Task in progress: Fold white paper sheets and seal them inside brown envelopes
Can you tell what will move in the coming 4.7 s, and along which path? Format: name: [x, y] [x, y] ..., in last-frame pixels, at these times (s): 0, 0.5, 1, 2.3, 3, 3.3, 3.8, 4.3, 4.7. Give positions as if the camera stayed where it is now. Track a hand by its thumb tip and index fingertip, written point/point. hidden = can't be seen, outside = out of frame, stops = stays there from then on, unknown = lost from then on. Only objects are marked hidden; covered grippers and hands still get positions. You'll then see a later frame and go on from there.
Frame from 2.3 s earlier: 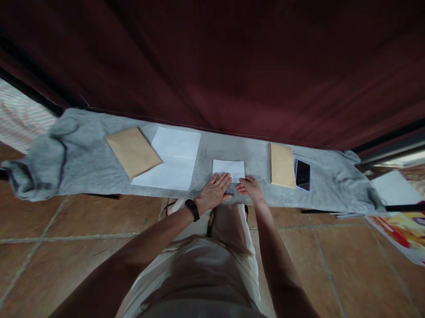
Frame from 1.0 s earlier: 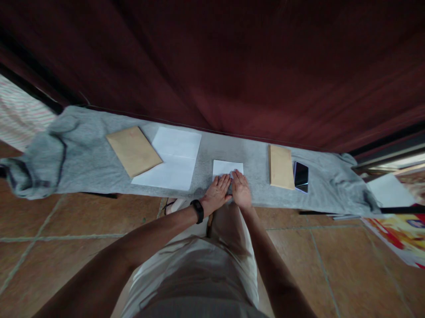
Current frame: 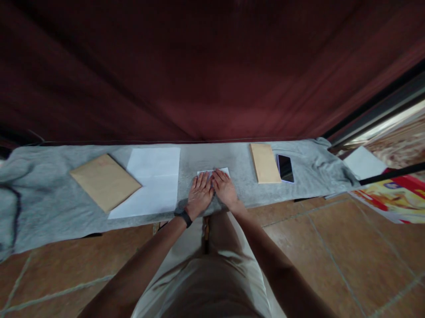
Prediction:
left hand: [212, 189]/[212, 178] [206, 188]/[202, 174] [214, 196]/[215, 184] [209, 199]/[215, 189] [210, 199]/[214, 189] [210, 199]/[215, 189] [208, 196]/[214, 190] [213, 188]/[208, 176] [208, 189]/[202, 176]
right hand: [214, 181]/[212, 174] [217, 184]/[219, 174] [217, 185]/[219, 173] [218, 186]/[220, 174] [226, 185]/[228, 175] [218, 185]/[216, 176] stops

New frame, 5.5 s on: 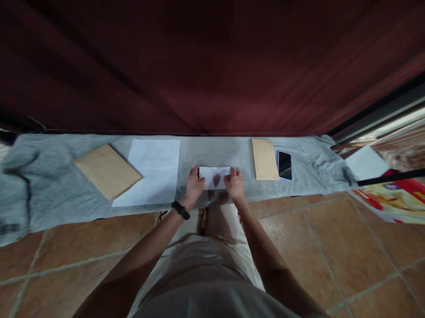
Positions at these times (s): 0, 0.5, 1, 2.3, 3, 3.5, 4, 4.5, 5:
folded white paper sheet: [215, 178] [217, 169] [212, 175] [212, 175] [211, 178] [208, 170] [214, 172] stops
left hand: [203, 179]/[202, 167] [203, 170]/[203, 169] [198, 186]/[207, 185] [203, 178]/[203, 166] [204, 177]/[200, 175] [215, 183]/[212, 178] [205, 180]/[201, 181] [207, 179]/[202, 178] [207, 181]/[204, 178]
right hand: [228, 177]/[230, 169] [230, 169]/[229, 168] [227, 177]/[222, 172] [225, 177]/[228, 167] [232, 175]/[231, 169] [222, 177]/[220, 174] [229, 172]/[228, 169] [217, 180]/[216, 170] [218, 181]/[220, 170]

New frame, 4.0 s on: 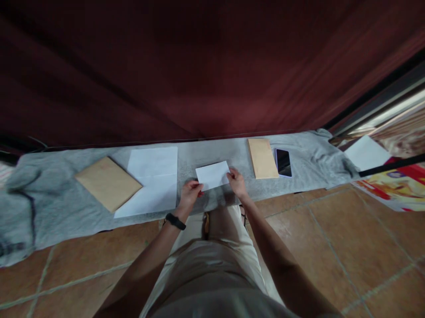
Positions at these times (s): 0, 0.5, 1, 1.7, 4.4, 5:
brown envelope: [109, 184] [109, 184] [109, 184] [109, 184] [72, 197] [152, 177]
left hand: [205, 184]/[201, 185] [206, 183]/[202, 182] [206, 184]/[203, 182] [204, 183]/[201, 177] [83, 204]/[71, 211] [142, 185]/[136, 191]
right hand: [228, 175]/[226, 171] [217, 183]/[214, 173] [218, 184]/[219, 173] [220, 188]/[222, 174] [217, 189]/[216, 178] [217, 189]/[216, 178]

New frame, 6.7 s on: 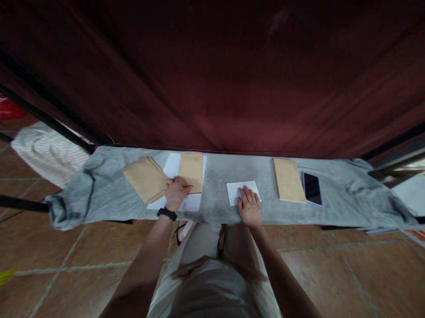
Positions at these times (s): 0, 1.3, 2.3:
brown envelope: [191, 173] [205, 195] [216, 209]
left hand: [191, 187]/[181, 182] [214, 215]/[211, 220] [208, 227]/[215, 197]
right hand: [240, 200]/[240, 189] [228, 201]/[224, 201] [235, 208]/[232, 210]

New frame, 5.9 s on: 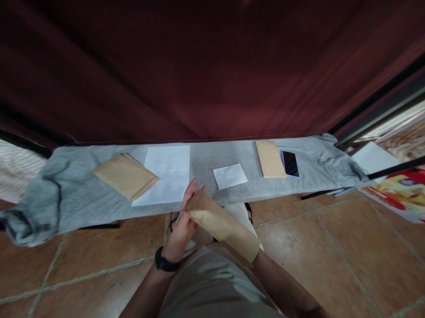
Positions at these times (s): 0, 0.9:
left hand: [184, 205]/[195, 185] [180, 211]/[199, 194]

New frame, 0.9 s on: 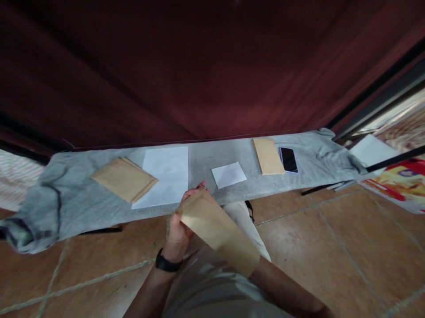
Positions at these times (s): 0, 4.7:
left hand: [178, 212]/[197, 194] [202, 237]/[216, 207]

